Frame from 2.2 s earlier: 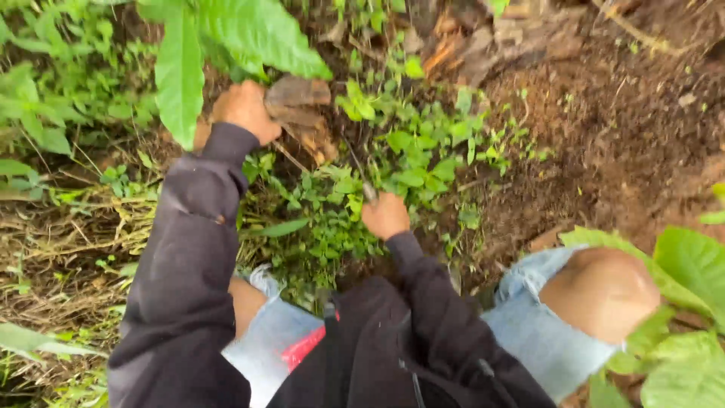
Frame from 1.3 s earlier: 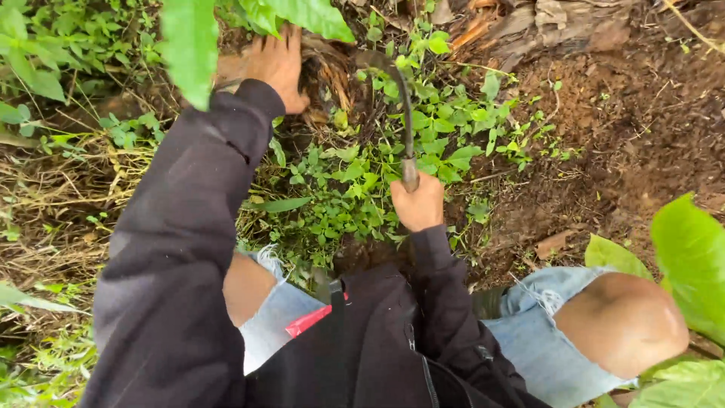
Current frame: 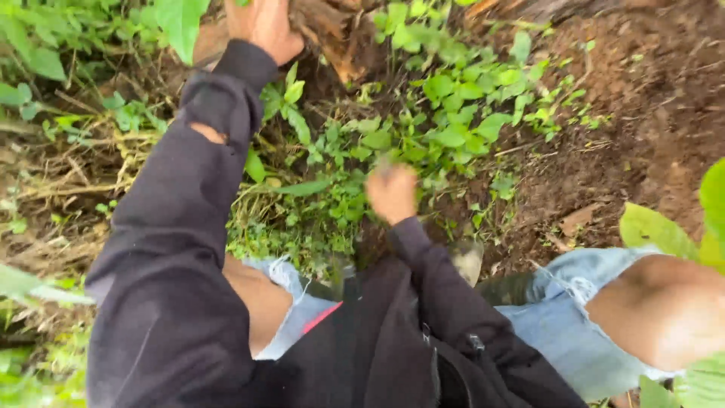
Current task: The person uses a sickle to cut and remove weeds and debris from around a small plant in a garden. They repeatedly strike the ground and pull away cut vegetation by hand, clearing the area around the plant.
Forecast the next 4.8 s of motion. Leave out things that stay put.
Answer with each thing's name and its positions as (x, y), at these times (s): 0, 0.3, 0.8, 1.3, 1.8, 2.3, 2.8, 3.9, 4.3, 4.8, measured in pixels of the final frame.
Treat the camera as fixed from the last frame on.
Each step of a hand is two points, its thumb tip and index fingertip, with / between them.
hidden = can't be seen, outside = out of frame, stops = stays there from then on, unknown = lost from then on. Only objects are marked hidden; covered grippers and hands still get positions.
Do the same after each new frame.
curved sickle with wooden handle: (383, 153) (445, 101) (412, 111) (535, 110) (599, 113) (464, 111) (445, 121) (428, 118) (436, 120) (476, 142)
strip of rotten bark: (326, 32) (312, 13) (319, 17) (404, 20) outside outside stops
left hand: (286, 22)/(278, 4) (273, 27)/outside (282, 28)/(272, 16) (355, 30)/(354, 22) (501, 6)/outside (352, 90)/(340, 20) (339, 62)/(339, 28) (362, 87)/(359, 16) (326, 83)/(320, 43) (343, 89)/(337, 58)
right hand: (390, 170)/(389, 188) (404, 156)/(411, 176) (390, 162)/(391, 170) (469, 151)/(472, 165) (510, 146)/(508, 156) (441, 152)/(457, 169) (418, 155)/(428, 174) (417, 167)/(424, 182) (432, 170)/(434, 182) (455, 161)/(458, 181)

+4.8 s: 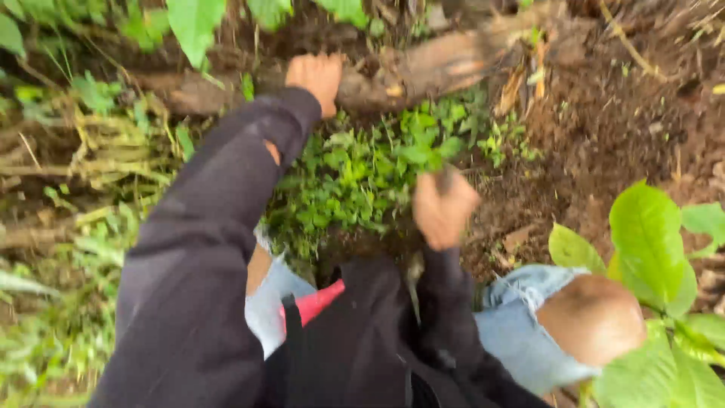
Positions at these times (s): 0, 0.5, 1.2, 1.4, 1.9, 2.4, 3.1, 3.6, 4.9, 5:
curved sickle with wooden handle: (446, 164) (567, 184) (393, 168) (513, 160) (392, 184) (382, 168) (495, 157) (369, 170) (459, 140) (454, 141)
dark brown log piece: (232, 91) (232, 91) (248, 94) (243, 78) (238, 55) (239, 77) (251, 90) (245, 82) (357, 66) (362, 69)
left hand: (330, 106)/(327, 78) (332, 62)/(319, 53) (330, 78)/(322, 71) (333, 71)/(318, 66) (331, 61)/(313, 55) (322, 73)/(315, 61) (321, 119)/(324, 85) (315, 107)/(320, 78) (280, 107)/(280, 56) (282, 96)/(283, 56)
right hand: (428, 179)/(429, 196) (429, 161)/(426, 168) (386, 195)/(390, 211) (413, 174)/(408, 189) (374, 186)/(378, 193) (378, 195)/(385, 209) (383, 174)/(377, 168) (368, 195)/(373, 207) (415, 178)/(410, 187) (415, 181)/(411, 193)

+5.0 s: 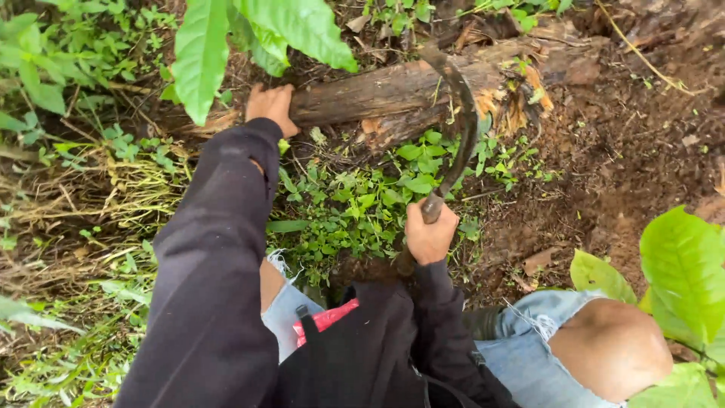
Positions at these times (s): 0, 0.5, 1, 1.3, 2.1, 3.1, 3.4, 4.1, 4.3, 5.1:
curved sickle with wooden handle: (458, 165) (475, 170) (505, 199) (484, 181) (465, 169) (511, 190) (508, 187) (623, 183) (611, 190) (496, 120)
dark brown log piece: (368, 93) (499, 84) (505, 93) (492, 100) (503, 110) (525, 110) (553, 125) (637, 152) stops
splintered pale brown log piece: (413, 120) (481, 59) (485, 65) (481, 70) (494, 78) (507, 81) (541, 93) (632, 115) (621, 120) (607, 130)
clump of weeds and dead leaves: hidden (395, 8) (395, 8) (395, 8) (395, 8) (395, 8) (395, 8) (395, 8) (395, 8) (398, 45)
left hand: (290, 124)/(291, 87) (408, 131)/(400, 94) (432, 148)/(421, 63) (433, 145)/(417, 59) (441, 160)/(435, 87) (469, 161)/(446, 104) (507, 182)/(471, 126) (613, 181)/(596, 134) (582, 185)/(588, 136) (420, 120)/(402, 79)
right hand: (419, 207)/(415, 219) (436, 199)/(441, 219) (467, 210)/(459, 220) (457, 191)/(457, 204) (447, 180)/(449, 184) (495, 188)/(488, 201) (505, 184)/(487, 198) (617, 182)/(596, 195) (606, 188)/(586, 197) (490, 140)/(483, 140)

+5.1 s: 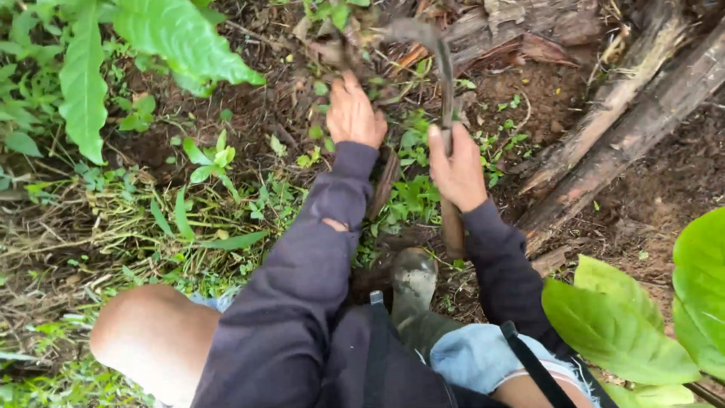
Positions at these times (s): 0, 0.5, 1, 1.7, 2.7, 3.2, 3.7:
curved sickle with wooden handle: (447, 113) (442, 130) (532, 146) (486, 162) (548, 179) (532, 172) (511, 249)
clump of weeds and dead leaves: (338, 40) (369, 69) (364, 31) (394, 61) (466, 75) (434, 107) (443, 131)
left hand: (379, 119)/(349, 77) (372, 159)/(368, 137) (383, 107)/(334, 57) (396, 127)/(380, 105) (432, 138)/(424, 63) (409, 187)/(406, 151) (418, 153)/(414, 136)
right hand: (441, 137)/(439, 137) (433, 149)/(434, 165) (503, 167)/(494, 184) (470, 173)/(460, 195) (506, 203)/(508, 211) (486, 201)/(494, 208) (484, 256)/(486, 265)

